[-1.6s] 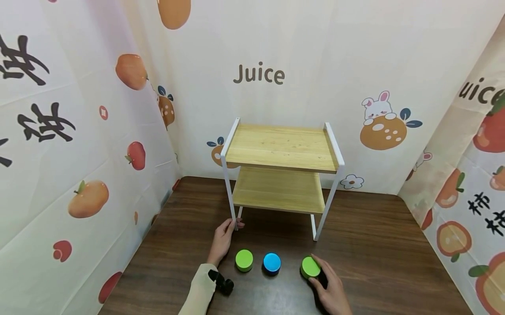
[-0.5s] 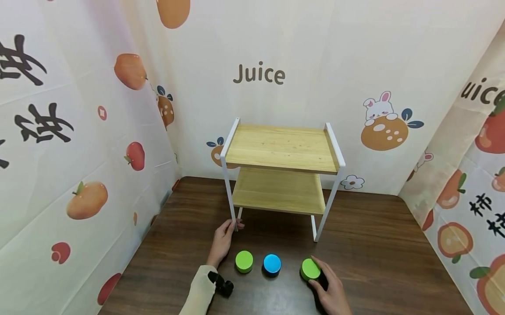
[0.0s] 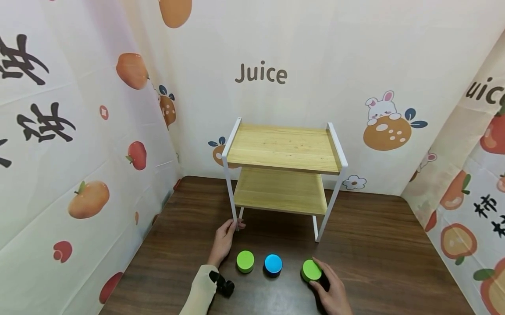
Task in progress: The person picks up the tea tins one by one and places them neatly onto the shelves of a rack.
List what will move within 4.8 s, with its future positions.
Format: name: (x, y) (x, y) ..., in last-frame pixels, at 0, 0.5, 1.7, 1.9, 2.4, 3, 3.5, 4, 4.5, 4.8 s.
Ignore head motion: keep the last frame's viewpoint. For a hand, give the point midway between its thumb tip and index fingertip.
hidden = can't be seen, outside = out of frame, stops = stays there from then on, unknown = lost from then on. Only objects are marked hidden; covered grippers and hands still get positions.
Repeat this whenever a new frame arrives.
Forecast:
round green tea tin: (311, 271) (308, 271) (291, 259) (289, 255) (282, 249) (275, 235) (269, 226) (259, 215) (252, 200) (247, 188)
right hand: (312, 272) (309, 273) (292, 260) (288, 257) (281, 250) (274, 236) (268, 226) (258, 215) (249, 199) (246, 186)

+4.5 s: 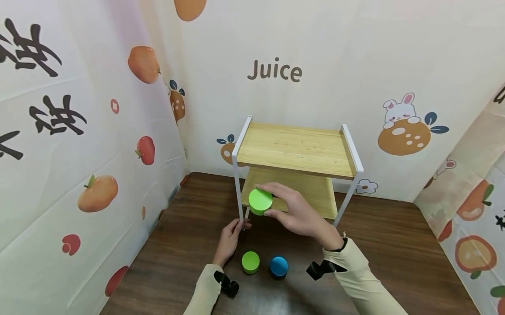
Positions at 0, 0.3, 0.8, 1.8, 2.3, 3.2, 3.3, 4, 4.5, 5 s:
round green tea tin: (260, 201) (256, 188) (252, 166) (250, 153) stops
right hand: (259, 201) (256, 188) (251, 166) (255, 151) (284, 226) (299, 256) (299, 260) (292, 266) (291, 266) (289, 263)

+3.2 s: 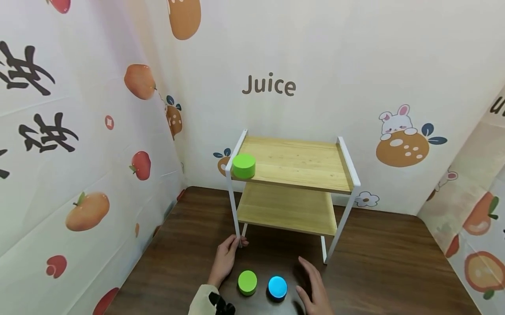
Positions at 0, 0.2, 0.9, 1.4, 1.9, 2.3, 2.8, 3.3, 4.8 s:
right hand: (297, 272) (297, 277) (290, 283) (289, 284) (287, 280) (288, 280) (286, 279) (284, 278) (280, 281)

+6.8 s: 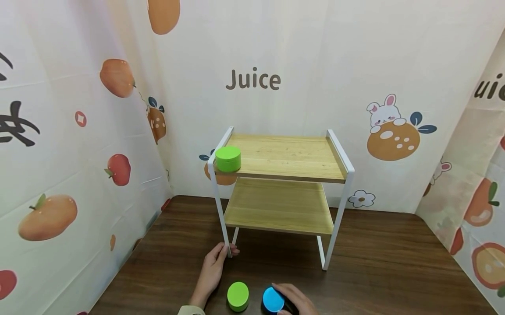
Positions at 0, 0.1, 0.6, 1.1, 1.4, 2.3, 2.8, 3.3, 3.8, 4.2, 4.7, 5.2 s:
round blue tea tin: (273, 301) (273, 301) (273, 302) (274, 301) (274, 301) (273, 298) (272, 283) (272, 278) (273, 277) (271, 268) (269, 255) (271, 240)
right hand: (272, 300) (272, 300) (273, 301) (274, 300) (275, 299) (274, 297) (272, 283) (272, 278) (273, 275) (271, 268) (270, 253) (274, 238)

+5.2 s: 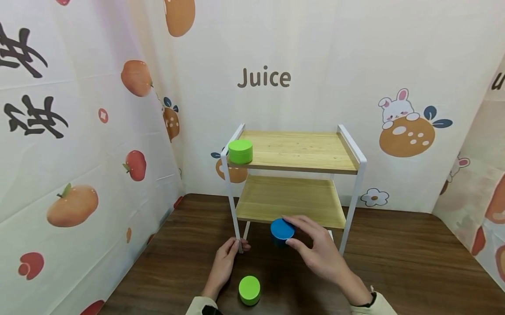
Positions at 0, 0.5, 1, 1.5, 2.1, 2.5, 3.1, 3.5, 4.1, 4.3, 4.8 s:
round blue tea tin: (282, 232) (281, 218) (278, 203) (278, 185) (280, 165) (283, 157) (280, 148) stops
right hand: (285, 230) (284, 216) (282, 200) (282, 182) (284, 161) (287, 152) (284, 143) stops

